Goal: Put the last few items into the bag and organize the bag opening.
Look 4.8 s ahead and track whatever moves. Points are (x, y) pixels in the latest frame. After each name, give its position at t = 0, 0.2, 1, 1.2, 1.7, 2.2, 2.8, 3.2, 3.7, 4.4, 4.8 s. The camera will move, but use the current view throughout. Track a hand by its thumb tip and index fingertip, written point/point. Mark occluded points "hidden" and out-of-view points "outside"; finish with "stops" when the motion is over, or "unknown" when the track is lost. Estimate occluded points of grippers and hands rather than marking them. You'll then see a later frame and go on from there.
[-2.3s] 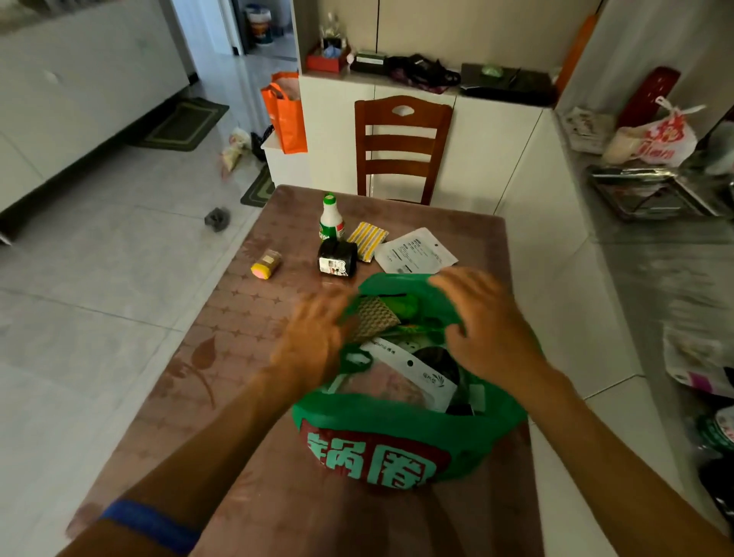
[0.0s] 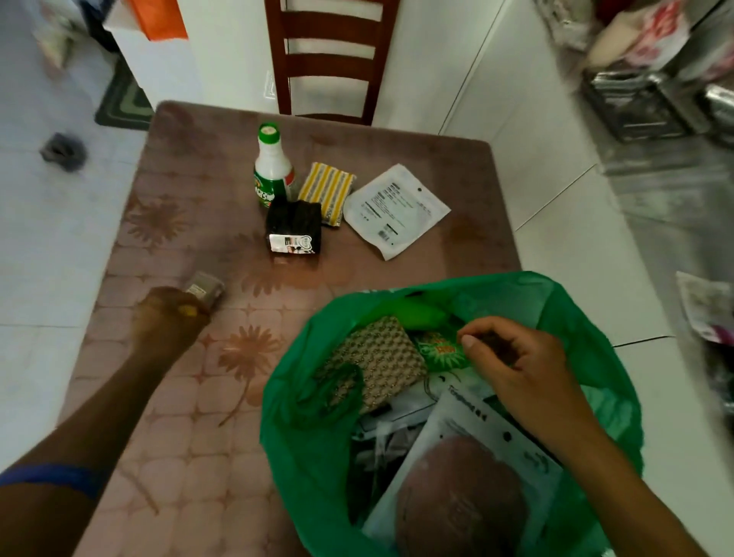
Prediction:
green plastic shopping bag: (450, 419) (431, 422) (406, 414) (428, 396) (428, 396) (428, 396) (428, 396) (420, 394) (437, 394) (438, 393) (430, 399)
small jar with yellow lid: hidden (262, 297) (600, 419) stops
black roll with panda label: (294, 227) (294, 227) (294, 227) (294, 227) (288, 232) (306, 241) (519, 358) (469, 397) (316, 458) (307, 432) (323, 414)
right hand: (464, 342)/(458, 335) (491, 367)/(492, 314) (524, 354)/(504, 313) (393, 301)/(381, 269) (303, 260)/(288, 207) (295, 245)/(318, 207) (529, 400)/(564, 327) (494, 456)/(524, 392) (345, 552)/(320, 470) (317, 438)/(357, 417) (469, 413)/(468, 379)

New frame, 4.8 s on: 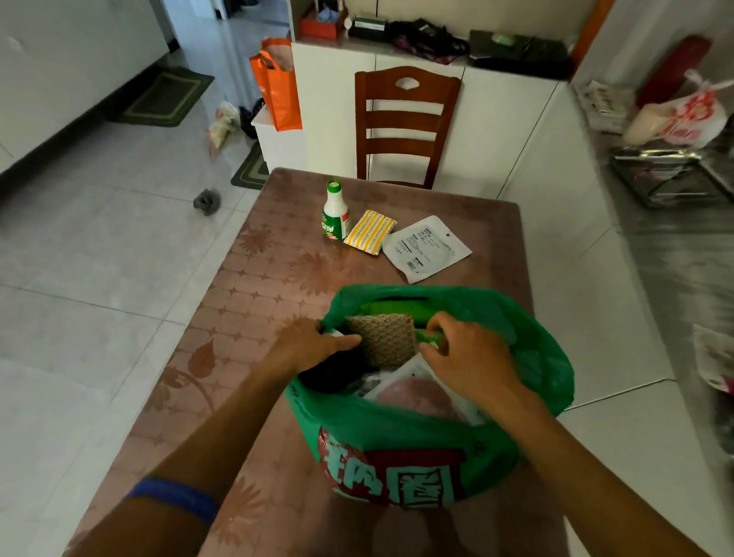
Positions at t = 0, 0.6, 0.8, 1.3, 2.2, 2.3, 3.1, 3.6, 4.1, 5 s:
green plastic shopping bag: (427, 393) (421, 376) (418, 384) (412, 378) (409, 366) (410, 368) (364, 309) stops
black roll with panda label: (333, 365) (339, 363) (336, 360) (327, 318) stops
yellow striped sponge: (370, 231) (370, 231) (370, 231) (370, 231) (370, 231) (370, 231) (362, 231) (369, 247) (373, 206) (382, 228)
white and green bottle: (335, 211) (335, 211) (335, 211) (335, 211) (335, 211) (335, 211) (335, 211) (335, 211) (335, 211) (353, 186)
left hand: (367, 339)/(335, 342) (328, 327)/(305, 248) (311, 334)/(313, 264) (318, 265)/(331, 261) (270, 306)/(293, 295) (260, 301)/(272, 283) (302, 299)/(291, 275) (297, 304)/(294, 273) (300, 301)/(293, 273) (285, 295)/(280, 283)
right hand: (412, 345)/(419, 330) (333, 390)/(339, 340) (345, 364)/(350, 325) (509, 292)/(495, 292) (372, 367)/(377, 325) (369, 373)/(377, 329) (356, 228)/(362, 213) (362, 244)/(382, 229) (361, 173)/(358, 181) (350, 164)/(359, 159)

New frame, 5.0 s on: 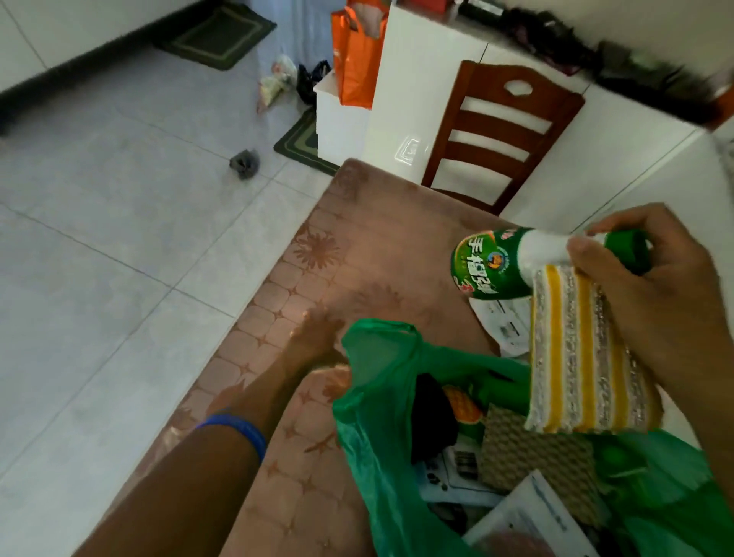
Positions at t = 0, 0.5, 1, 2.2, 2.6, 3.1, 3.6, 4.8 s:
green plastic shopping bag: (516, 459) (540, 537) outside (569, 547) (559, 509) (526, 470) stops
yellow striped sponge: (587, 350) outside outside outside outside outside hidden hidden
white and green bottle: (539, 260) (506, 466) (542, 469) (563, 460) stops
white packet with green flower-shaped item: (507, 322) (507, 322) (507, 322) (507, 322) (507, 322) (507, 322) (528, 310) (597, 302)
left hand: (350, 345)/(343, 323) (401, 446)/(383, 375) (456, 503)/(484, 519) outside outside (682, 257)/(603, 317) (383, 364)/(404, 309) (401, 356)/(404, 309)
right hand: (589, 246)/(606, 241) (592, 482)/(582, 497) (643, 520)/(626, 531) outside outside outside (559, 338)/(558, 329) (661, 300)/(636, 288)

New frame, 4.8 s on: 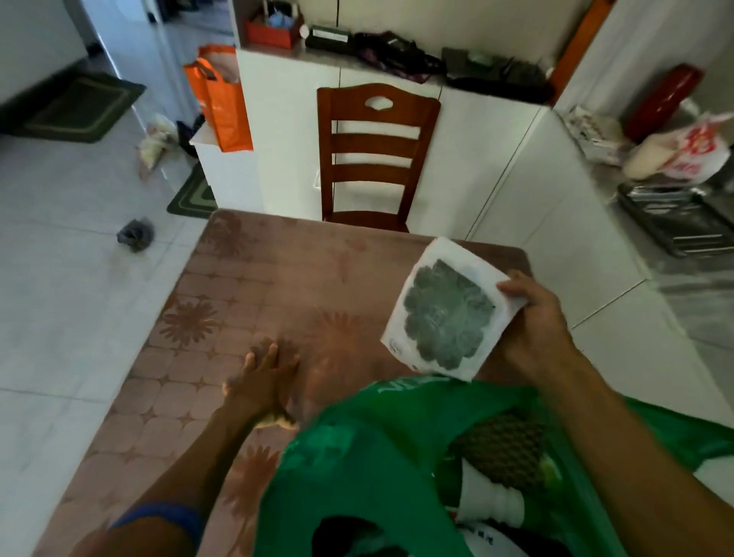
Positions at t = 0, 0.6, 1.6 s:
white packet with green flower-shaped item: (450, 310) outside outside
left hand: (299, 418)/(296, 360) outside (228, 213)/(300, 247)
right hand: (503, 293)/(487, 282) outside unknown

